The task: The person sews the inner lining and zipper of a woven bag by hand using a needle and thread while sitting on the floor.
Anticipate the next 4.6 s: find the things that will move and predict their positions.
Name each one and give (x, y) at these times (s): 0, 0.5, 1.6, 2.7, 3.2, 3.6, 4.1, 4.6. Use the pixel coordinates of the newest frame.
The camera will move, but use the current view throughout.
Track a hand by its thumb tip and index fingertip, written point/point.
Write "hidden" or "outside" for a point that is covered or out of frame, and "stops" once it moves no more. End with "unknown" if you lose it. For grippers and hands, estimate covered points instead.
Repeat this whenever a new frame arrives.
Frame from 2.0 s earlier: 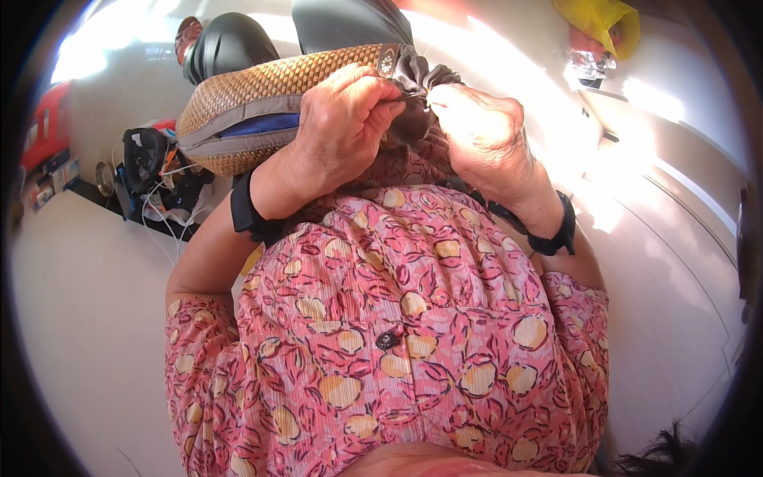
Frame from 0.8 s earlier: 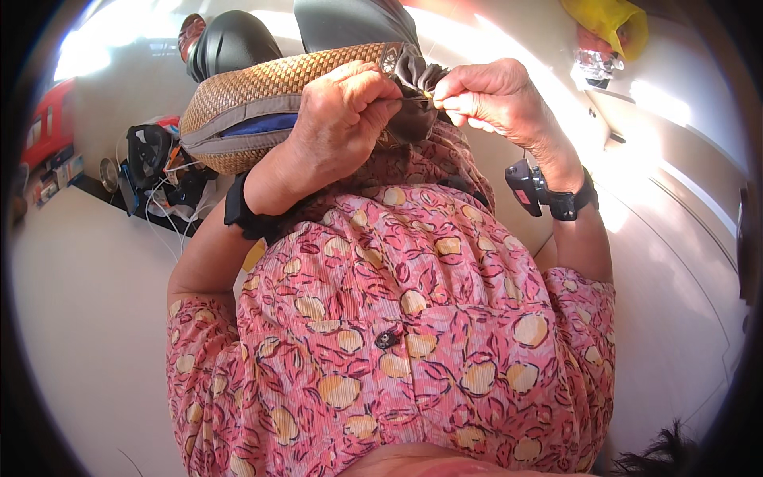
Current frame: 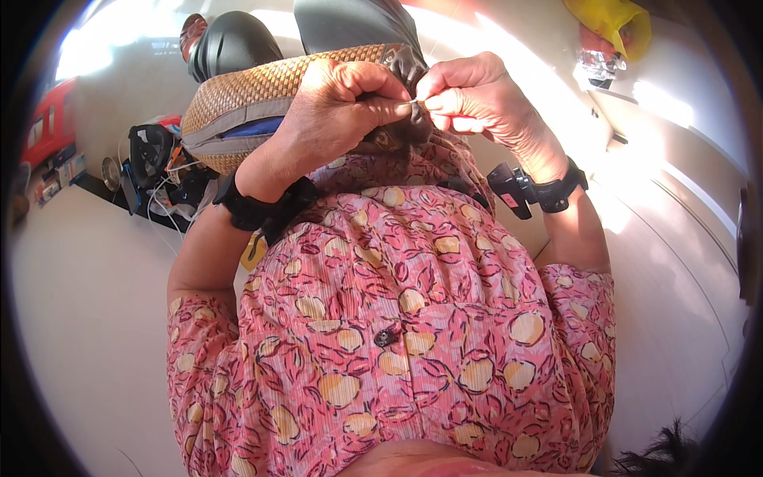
woven tan zippered bag with gathered brown end: (302, 104) (297, 104) (291, 107) (297, 109) (300, 109) (304, 102) (267, 128) (214, 143)
sewing needle with dark thread: (421, 104) (435, 102) (481, 97) hidden hidden hidden (471, 94) (453, 101)
left hand: (398, 109)/(396, 106) (407, 101)/(401, 107) (415, 97)/(413, 90) (403, 101)/(401, 96) (403, 101)/(401, 96) (403, 100)/(401, 95) (393, 183)/(428, 168) (197, 474)/(323, 445)
right hand: (430, 100)/(420, 103) (444, 104)/(438, 105) (486, 87)/(488, 74) unknown

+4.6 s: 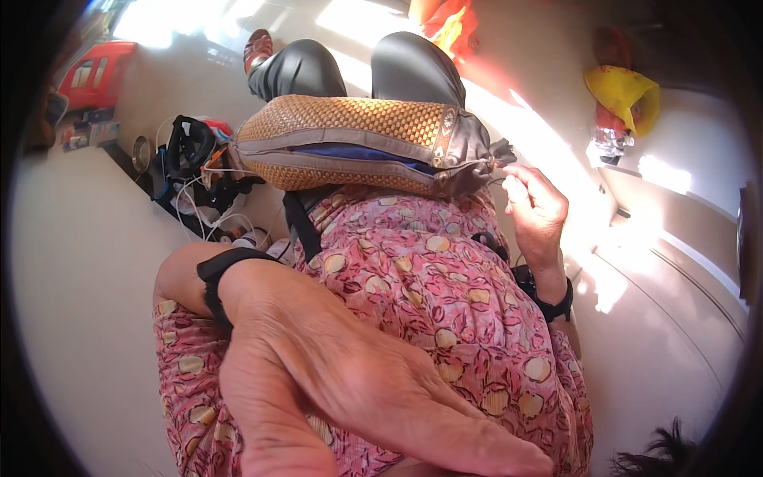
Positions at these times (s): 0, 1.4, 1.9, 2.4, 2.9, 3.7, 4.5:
woven tan zippered bag with gathered brown end: (360, 143) (379, 141) (378, 142) (381, 141) (376, 140) (376, 140) (368, 139)
sewing needle with dark thread: (501, 174) (497, 180) (492, 184) (500, 171) (475, 141) (487, 143) (462, 135)
left hand: outside/(373, 460) (459, 173)/(457, 166) (462, 172)/(459, 168) (461, 182)/(461, 162) (441, 179)/(443, 162) (447, 169)/(455, 150) (427, 181)/(433, 166)
right hand: (515, 182)/(511, 171) (510, 189)/(508, 185) (506, 197)/(505, 190) (511, 185)/(507, 165) (482, 173)/(477, 158) (490, 173)/(493, 171) (473, 169)/(473, 158)

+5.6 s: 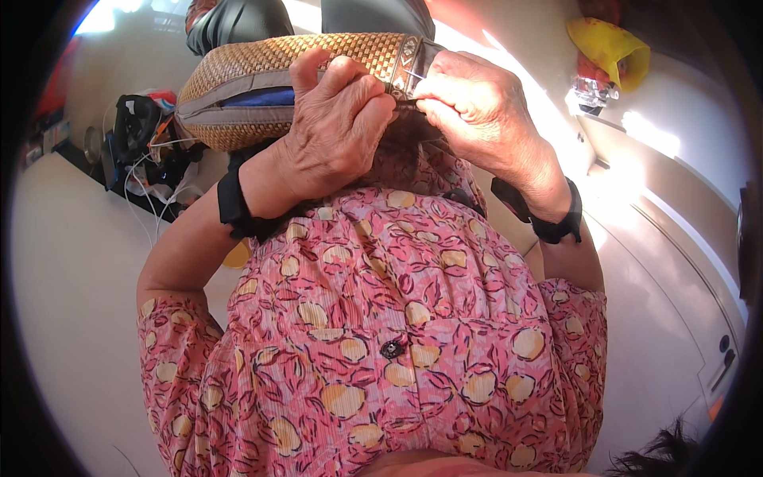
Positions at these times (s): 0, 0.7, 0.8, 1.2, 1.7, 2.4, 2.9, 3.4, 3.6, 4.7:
woven tan zippered bag with gathered brown end: (308, 88) (310, 91) (310, 90) (299, 89) (305, 89) (319, 86) stops
sewing needle with dark thread: (416, 75) (437, 59) (427, 66) (404, 60) (413, 71) (500, 52) (462, 118) (441, 109) (437, 113) (450, 112)
left hand: (381, 116)/(392, 97) (385, 119)/(394, 101) (385, 118)/(393, 100) (382, 103)/(377, 98) (397, 103)/(402, 86) (405, 96)/(409, 89) (404, 100)/(416, 92) (414, 108)/(415, 97) (416, 108)/(412, 98) (412, 111)/(405, 103)
right hand: (432, 99)/(437, 102) (450, 109)/(446, 88) (440, 112)/(437, 93) (417, 96)/(417, 85) (423, 89)/(440, 96) (509, 61)/(498, 40) (477, 132)/(472, 121) (456, 136)/(453, 127) (451, 129)/(447, 120) (465, 136)/(476, 140)

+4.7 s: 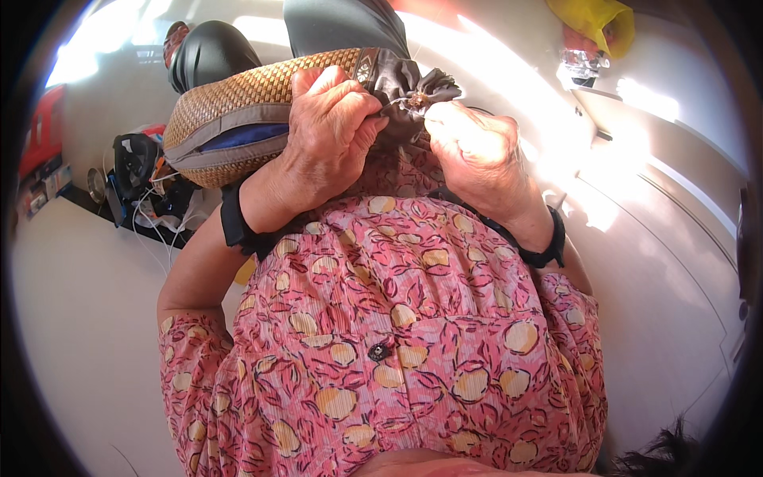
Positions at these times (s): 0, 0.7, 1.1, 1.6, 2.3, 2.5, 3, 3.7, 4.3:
sewing needle with dark thread: (418, 114) (421, 114) (420, 113) (420, 113) (408, 112) (407, 112) (406, 110) (394, 103) (410, 103)
left hand: (381, 120)/(372, 114) (381, 118)/(372, 112) (381, 118)/(372, 112) (379, 118)/(373, 111) (383, 126)/(389, 115) (385, 126)/(391, 115) (384, 128)/(391, 116) (381, 128)/(388, 116) (375, 113)/(375, 103)
right hand: (438, 136)/(449, 139) (441, 139)/(441, 135) (436, 136)/(447, 139) (437, 135)/(448, 138) (424, 142)/(430, 142) (421, 144)/(427, 144) (419, 138)/(418, 124) (406, 123)/(399, 101) (436, 106)/(428, 97)

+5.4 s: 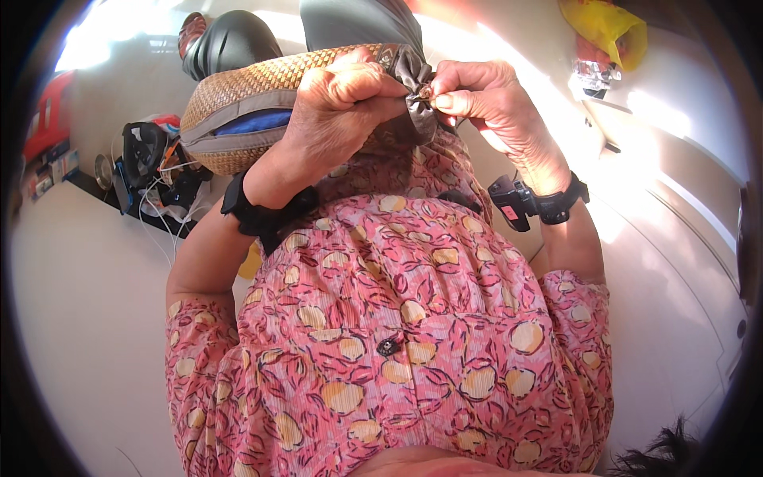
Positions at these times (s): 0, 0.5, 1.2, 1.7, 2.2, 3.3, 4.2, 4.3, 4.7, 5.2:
sewing needle with dark thread: (427, 97) (437, 96) (428, 96) (511, 129) hidden hidden (466, 96) (462, 95) (434, 95) (455, 100)
left hand: (390, 109)/(397, 97) (398, 105)/(399, 94) (403, 99)/(403, 90) (404, 100)/(397, 90) (405, 96)/(402, 88) (405, 96)/(400, 91) (398, 102)/(393, 95) stops
right hand: (439, 99)/(433, 104) (450, 95)/(440, 95) (436, 96)/(434, 107) (514, 127)/(516, 133) (453, 89)/(445, 66) unknown

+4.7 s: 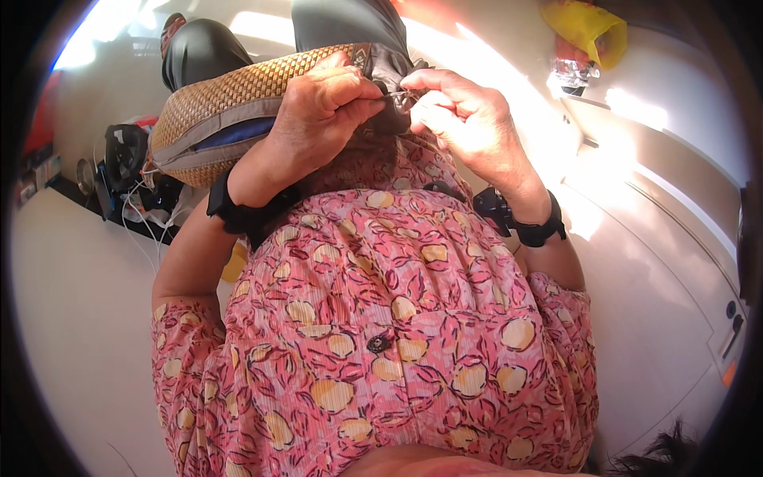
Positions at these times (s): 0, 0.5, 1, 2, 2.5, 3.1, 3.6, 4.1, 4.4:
sewing needle with dark thread: (410, 98) (430, 102) (421, 101) (416, 106) (423, 107) (416, 105) (421, 106) (417, 104) (414, 102)
right hand: (424, 114)/(410, 98) (447, 99)/(435, 89) (442, 135)/(451, 140) (439, 142)/(445, 141) (445, 148)/(449, 145) (440, 123)/(443, 129) stops

